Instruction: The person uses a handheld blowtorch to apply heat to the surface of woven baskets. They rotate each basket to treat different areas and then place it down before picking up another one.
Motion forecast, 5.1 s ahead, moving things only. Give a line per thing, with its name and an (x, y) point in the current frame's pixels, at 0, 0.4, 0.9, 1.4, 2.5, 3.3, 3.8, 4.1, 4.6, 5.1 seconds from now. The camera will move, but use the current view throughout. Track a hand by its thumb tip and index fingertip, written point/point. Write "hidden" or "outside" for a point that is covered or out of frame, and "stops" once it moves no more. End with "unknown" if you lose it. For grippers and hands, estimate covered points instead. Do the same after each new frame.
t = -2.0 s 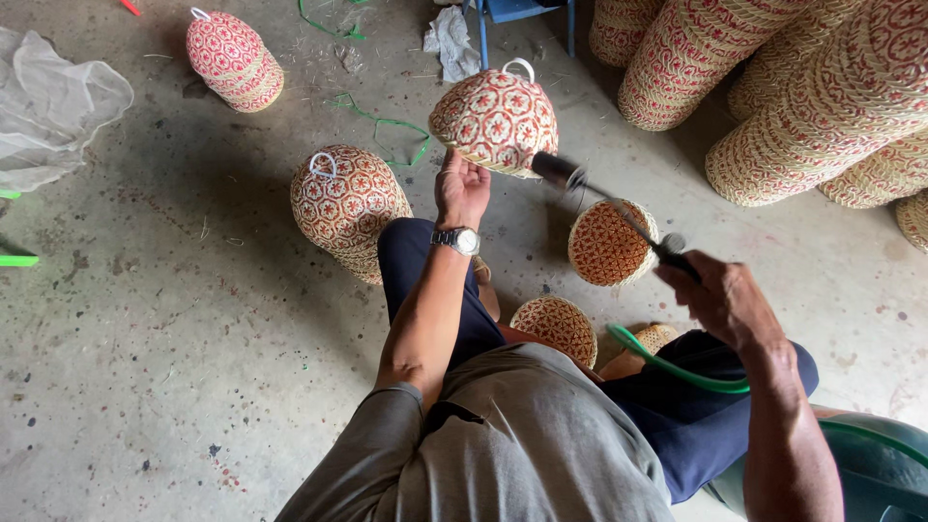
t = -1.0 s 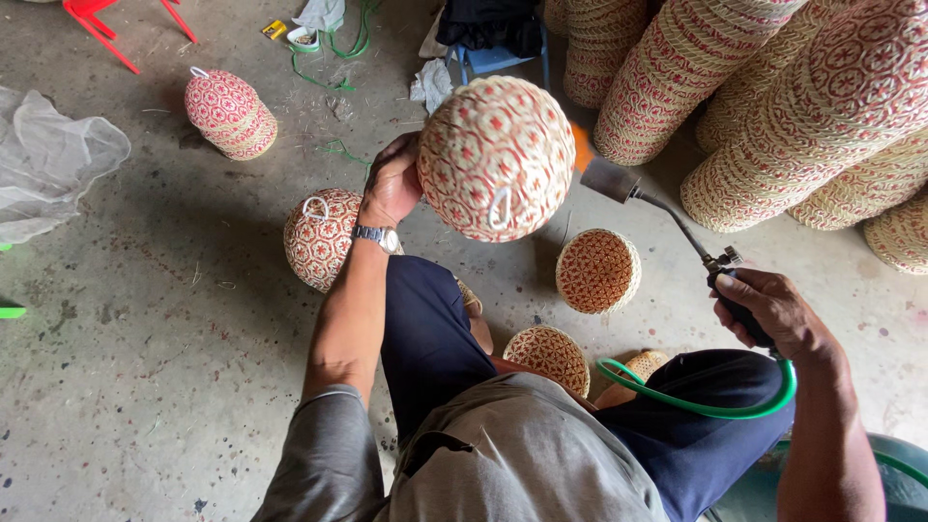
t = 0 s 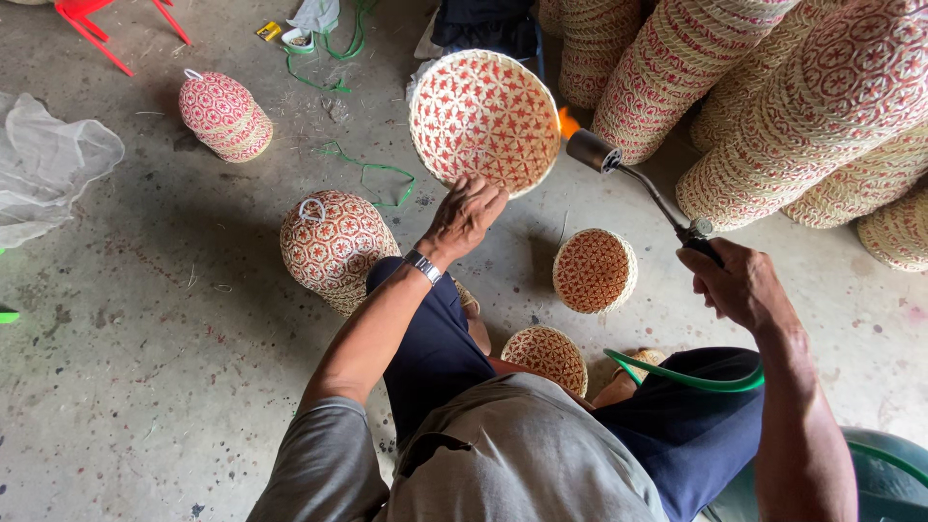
gas blowtorch with green hose: (660, 200) (638, 162) (680, 153) (662, 170) (549, 260) (584, 259) (604, 240) (610, 236) (621, 228) (619, 225)
red-patterned woven dome basket: (484, 123) (522, 156) (568, 186) (577, 270) (498, 185) (465, 162) (472, 170) (476, 172) (489, 185) (500, 202)
left hand: (493, 206)/(502, 192) (527, 259)/(522, 232) (584, 279)/(585, 262) (506, 237)/(498, 207) (479, 248)/(462, 226) (463, 234)/(441, 214) (459, 234)/(439, 214) (452, 230)/(437, 212) (448, 227)/(446, 215) (451, 223)/(452, 211)
right hand: (684, 251)/(697, 281) (660, 216)/(666, 231) (619, 233)/(640, 240) (646, 247)/(660, 249) (575, 298)/(586, 302) (603, 317)/(617, 326) (622, 296)/(632, 311) (632, 293)/(637, 308) (641, 280)/(649, 303) (640, 273)/(651, 299)

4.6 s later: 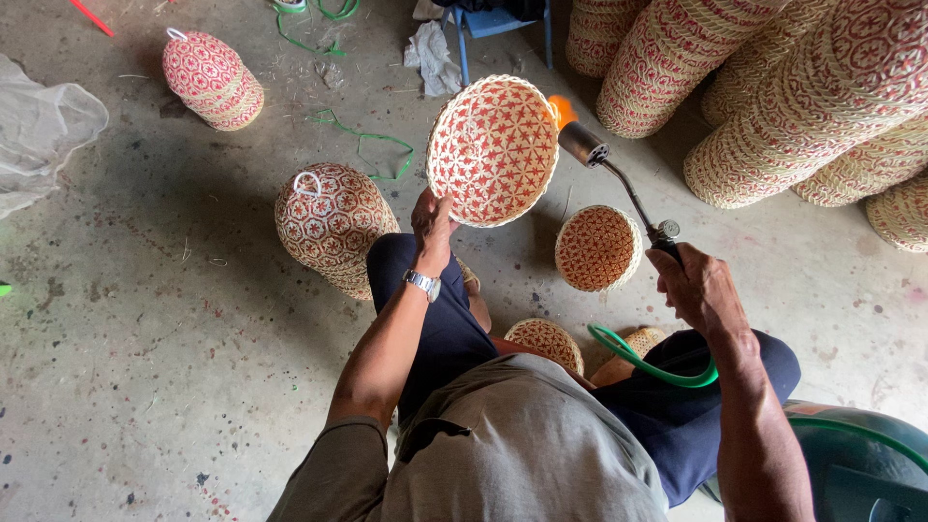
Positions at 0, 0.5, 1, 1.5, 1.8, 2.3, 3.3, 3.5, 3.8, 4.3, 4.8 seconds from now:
gas blowtorch with green hose: (634, 197) (632, 194) (635, 193) (580, 224) (555, 221) (685, 182) (656, 188) (665, 197) (686, 193) (649, 179) (651, 193)
red-patterned woven dome basket: (493, 151) (506, 169) (515, 184) (534, 171) (517, 160) (297, 133) (320, 208) (327, 205) (316, 224) stops
red-patterned woven dome basket: (597, 248) (597, 248) (597, 248) (597, 248) (597, 248) (597, 248) (597, 248) (597, 248) (597, 248) (577, 241) (615, 238)
left hand: (449, 196)/(446, 184) (453, 192)/(454, 179) (461, 199)/(463, 188) (475, 197)/(481, 197) (469, 203)/(463, 186) (292, 207)/(231, 187) (345, 226)/(274, 189) (357, 228)/(312, 181) (507, 243)/(502, 217) (611, 245)/(585, 238) (602, 267)/(604, 254)
right hand: (654, 252)/(659, 275) (653, 244)/(661, 271) (659, 248)/(662, 276) (604, 262)/(619, 268) (587, 267)/(597, 262) (681, 252)/(677, 275) (664, 255)/(661, 275) (671, 259)/(669, 288) (686, 244)/(684, 258) (653, 238)/(659, 249) (642, 248)/(662, 252)

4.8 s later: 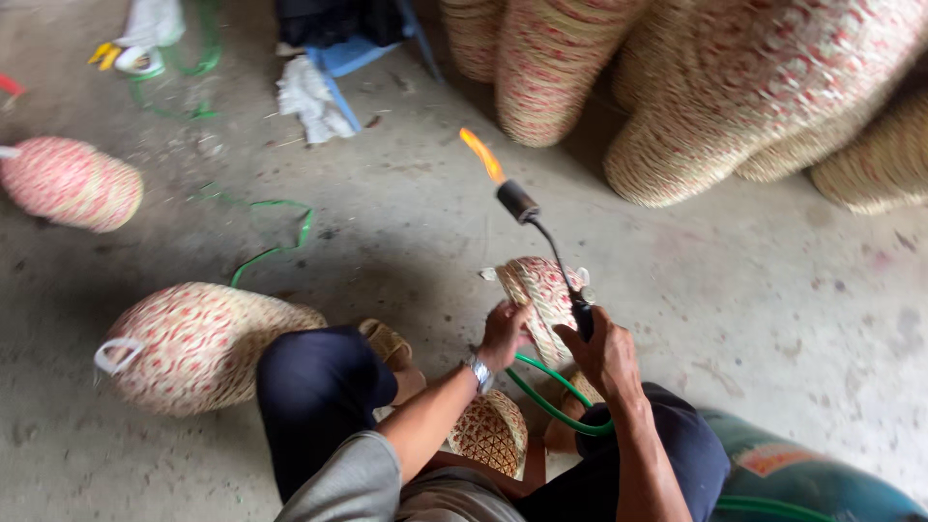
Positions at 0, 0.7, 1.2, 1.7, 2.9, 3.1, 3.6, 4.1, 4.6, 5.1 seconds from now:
gas blowtorch with green hose: (557, 258) (511, 327) (502, 343) (539, 297) (511, 389) (522, 374) (523, 380) (497, 428) (546, 397) (506, 410)
red-patterned woven dome basket: (534, 307) (477, 389) (458, 409) (484, 383) (276, 317) (268, 328) (259, 302) (271, 280) (280, 342) (328, 349)
red-patterned woven dome basket: (552, 299) (513, 362) (492, 375) (515, 339) (462, 417) stops
left hand: (536, 324)/(537, 307) (496, 361)/(496, 353) (490, 365)/(491, 363) (526, 377)/(507, 349) (159, 332)/(199, 338) (124, 353)/(174, 333) (155, 340)/(188, 311) (182, 325)/(208, 293) (132, 346)/(177, 330) (272, 330)/(287, 332)
right hand: (557, 329)/(584, 324) (502, 399)/(543, 390) (493, 411)/(535, 403) (514, 372)/(566, 365) (570, 463)/(593, 470) (573, 447)/(597, 451) (573, 455)/(600, 465) (557, 493)/(580, 493) (598, 468)/(619, 487) (563, 480)/(596, 475)

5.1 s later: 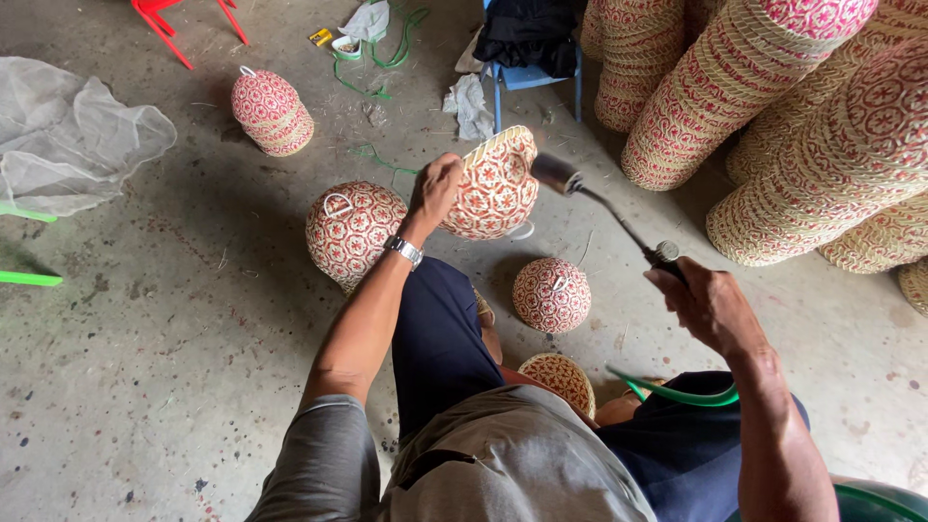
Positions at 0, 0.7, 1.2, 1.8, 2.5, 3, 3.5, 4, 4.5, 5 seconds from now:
gas blowtorch with green hose: (622, 225) (604, 234) (596, 245) (616, 252) (671, 228) (638, 242) (667, 223) (601, 185) (709, 173) (659, 183)
red-patterned woven dome basket: (489, 186) (484, 161) (480, 155) (494, 147) (505, 176) (512, 164) (503, 142) (547, 176) (582, 220) (580, 275)
left hand: (458, 160)/(460, 172) (486, 197)/(480, 179) (446, 177)/(450, 167) (432, 173)/(442, 160) (449, 166)/(460, 156) (482, 175)/(486, 161) (490, 224)/(504, 210) (526, 256)/(534, 244) (604, 313)/(610, 279) (512, 258)/(519, 255)
right hand: (651, 276)/(671, 293) (626, 281)/(652, 290) (624, 296)/(643, 310) (644, 300)/(657, 327) (699, 282)/(705, 317) (672, 295)/(687, 324) (685, 273)/(696, 306) (626, 238)/(640, 253) (653, 236)/(675, 249) (657, 246)/(677, 246)

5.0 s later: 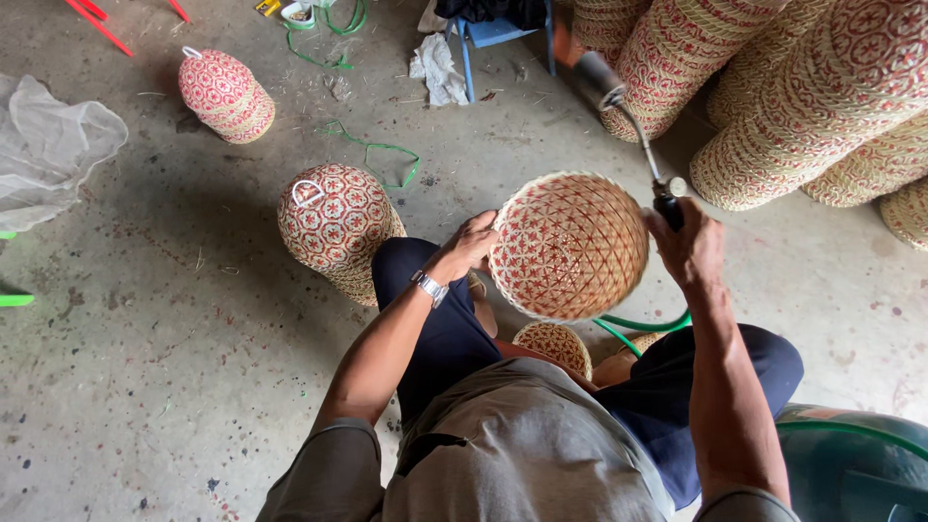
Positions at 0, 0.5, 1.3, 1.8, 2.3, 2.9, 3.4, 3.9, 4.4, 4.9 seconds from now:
gas blowtorch with green hose: (644, 145) (545, 222) (555, 213) (575, 239) (601, 213) (603, 198) (555, 227) (670, 188) (611, 193) (602, 196)
red-patterned woven dome basket: (568, 246) (531, 186) (487, 155) (449, 138) (471, 157) (506, 175) (520, 176) (360, 127) (308, 210) (312, 212)
left hand: (496, 235)/(504, 230) (491, 231)/(481, 219) (476, 222)/(468, 207) (456, 206)/(441, 196) (454, 219)/(440, 205) (470, 220)/(466, 210) (482, 224)/(484, 219) (357, 197)/(327, 181) (279, 267)/(274, 229) (339, 230)/(277, 201)
right hand: (645, 212)/(665, 209) (570, 272)/(585, 273) (570, 255)/(582, 259) (600, 291)/(614, 289) (621, 268)/(631, 275) (623, 258)/(632, 267) (581, 273)/(591, 274) (666, 256)/(667, 277) (622, 258)/(625, 275) (617, 261)/(619, 275)

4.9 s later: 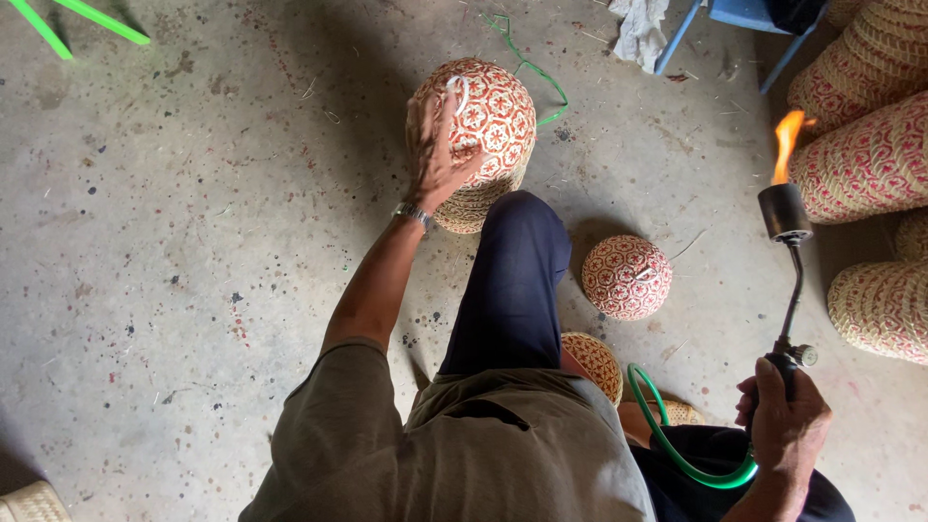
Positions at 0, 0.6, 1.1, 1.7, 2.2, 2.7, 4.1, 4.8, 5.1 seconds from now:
gas blowtorch with green hose: (796, 290) (792, 308) (802, 302) (780, 279) (809, 294) (783, 365) (833, 385) (824, 398) (822, 393)
red-patterned woven dome basket: (471, 123) (492, 121) (451, 144) stops
red-patterned woven dome basket: (626, 277) (626, 277) (626, 277) (615, 270) (626, 228) (698, 100) (659, 212) (662, 199) (650, 195)
left hand: (486, 156)/(447, 95) (503, 114)/(493, 82) (615, 287)/(618, 273) (625, 283)/(625, 269) (594, 204)/(591, 208) (618, 114)/(619, 111) (652, 140)/(658, 142) (656, 129)/(655, 123) (636, 129)/(633, 130)
right hand: (764, 363)/(752, 375) (764, 371)/(752, 387) (769, 353)/(763, 364) (753, 327)/(753, 341) (781, 345)/(757, 365) (766, 440)/(743, 464) (823, 459)/(786, 480) (823, 478)/(797, 507) (816, 473)/(791, 500)

